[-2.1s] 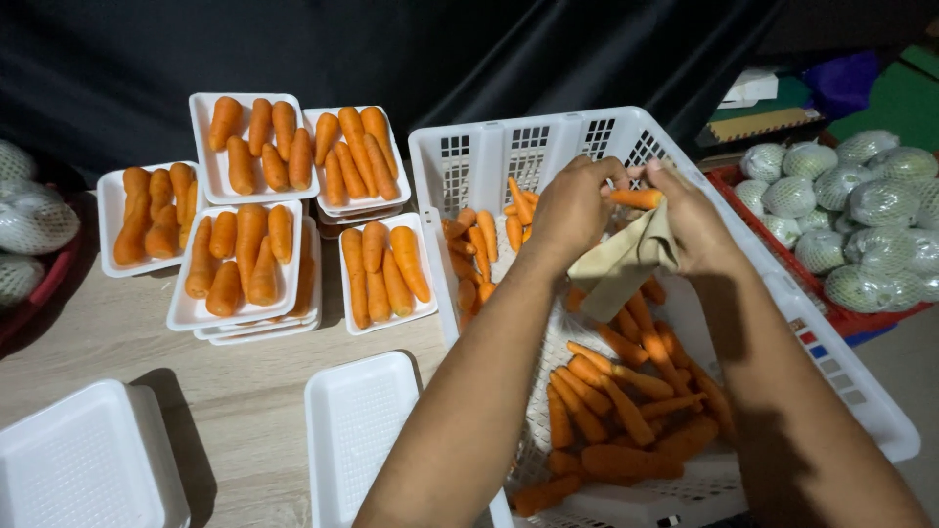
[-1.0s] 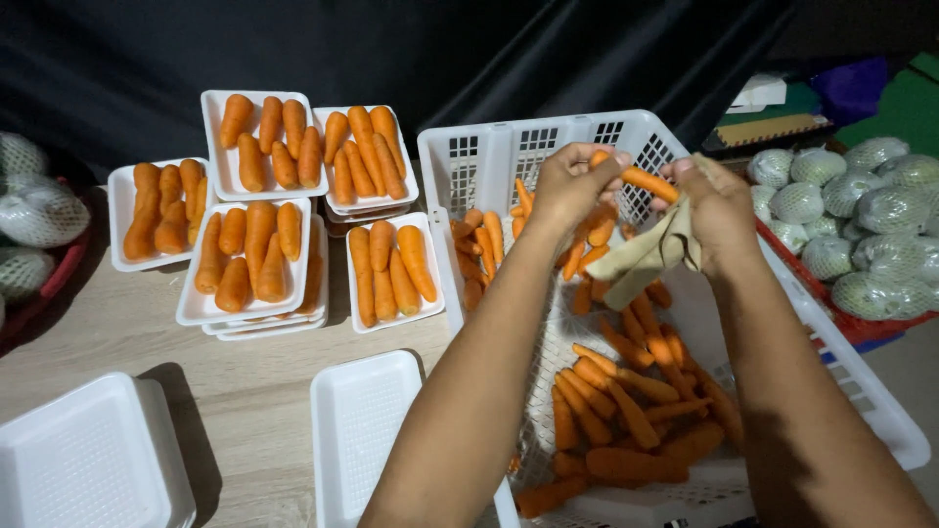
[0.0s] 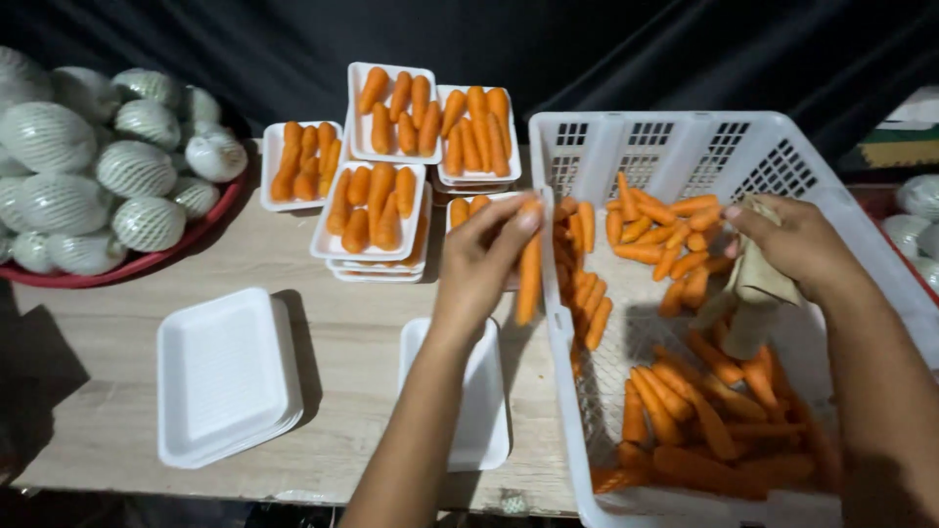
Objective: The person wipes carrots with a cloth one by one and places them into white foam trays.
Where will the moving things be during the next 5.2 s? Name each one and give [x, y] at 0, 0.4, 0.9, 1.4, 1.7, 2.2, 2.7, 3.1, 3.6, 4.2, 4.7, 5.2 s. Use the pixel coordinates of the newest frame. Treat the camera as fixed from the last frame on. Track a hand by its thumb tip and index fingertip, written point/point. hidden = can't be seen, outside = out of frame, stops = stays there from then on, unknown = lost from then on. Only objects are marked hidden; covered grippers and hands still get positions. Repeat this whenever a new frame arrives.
beige cloth: [754, 286] [754, 289] [752, 284] [758, 280] [766, 279] [765, 288] [753, 267] [762, 265] [760, 254] [760, 264] [758, 271] [789, 246]
long thin carrot: [530, 264] [470, 365] [483, 368] [485, 348] stops
short thick carrot: hidden hidden hidden hidden hidden hidden [741, 203] [795, 203] [773, 193] [790, 209] [778, 216] [815, 185]
left hand: [534, 214]/[539, 197] [474, 331]/[472, 330] [487, 335]/[473, 334] [687, 243]/[669, 226] [737, 248]/[722, 246] [696, 293]/[704, 282] [736, 214]/[740, 204] [785, 223]/[799, 196] [762, 203]/[774, 189] [779, 235]/[787, 217] [771, 212]/[782, 223] [817, 197]/[824, 180]
right hand: [728, 210]/[725, 217] [725, 213]/[729, 230] [726, 212]/[724, 216] [736, 211]/[740, 214] [756, 204]/[766, 205] [757, 211]/[767, 201] [776, 180]/[778, 177] [833, 175]/[828, 179] [809, 181]/[814, 185] [821, 181]/[801, 189] [800, 175]/[778, 192] [854, 161]/[842, 186]

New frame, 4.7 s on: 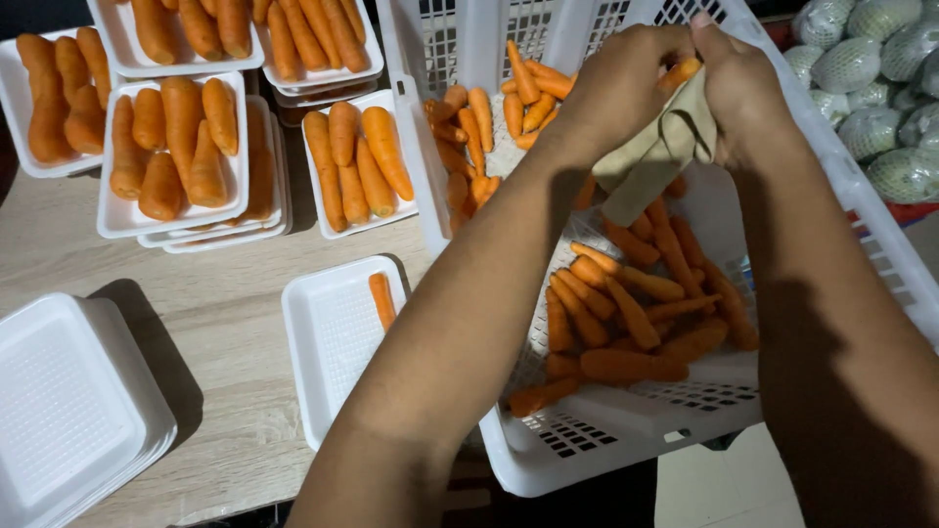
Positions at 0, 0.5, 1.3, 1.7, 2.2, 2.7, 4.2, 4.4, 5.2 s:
beige cloth: [663, 147] [692, 110] [677, 110] [658, 131] [669, 125] [666, 133] [660, 130] [660, 127] [657, 135]
short thick carrot: [679, 75] [717, 28] [682, 17] [671, 61] [706, 56] [695, 49] [698, 36] [693, 43] [661, 5]
left hand: [671, 72]/[684, 85] [721, 43]/[728, 18] [678, 10]/outside [686, 48]/[685, 44] [687, 65]/[716, 47] [694, 73]/[707, 45] [697, 51]/[720, 20] [698, 55]/[706, 39] outside
right hand: [701, 16]/[679, 44] outside/[746, 23] outside/[744, 6] [707, 4]/[697, 28] [739, 4]/[708, 21] [713, 13]/[697, 12] outside/[676, 31] outside/[691, 23] outside/[667, 35]

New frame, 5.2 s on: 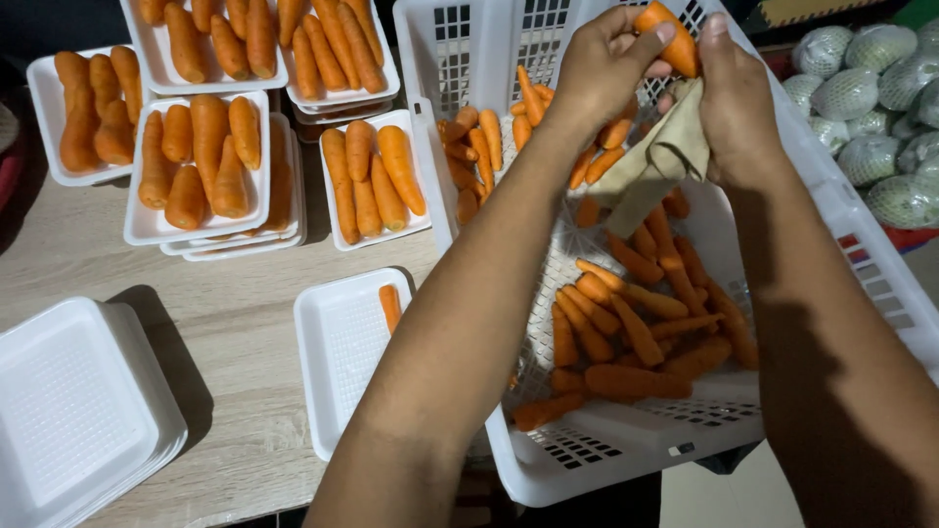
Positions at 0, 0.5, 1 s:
short thick carrot: [668, 38] [632, 5] [437, 161]
left hand: [673, 26]/[671, 27] outside [435, 141]/[438, 98]
right hand: [715, 15]/[672, 66] [655, 52]/[663, 102] [644, 64]/[634, 100]

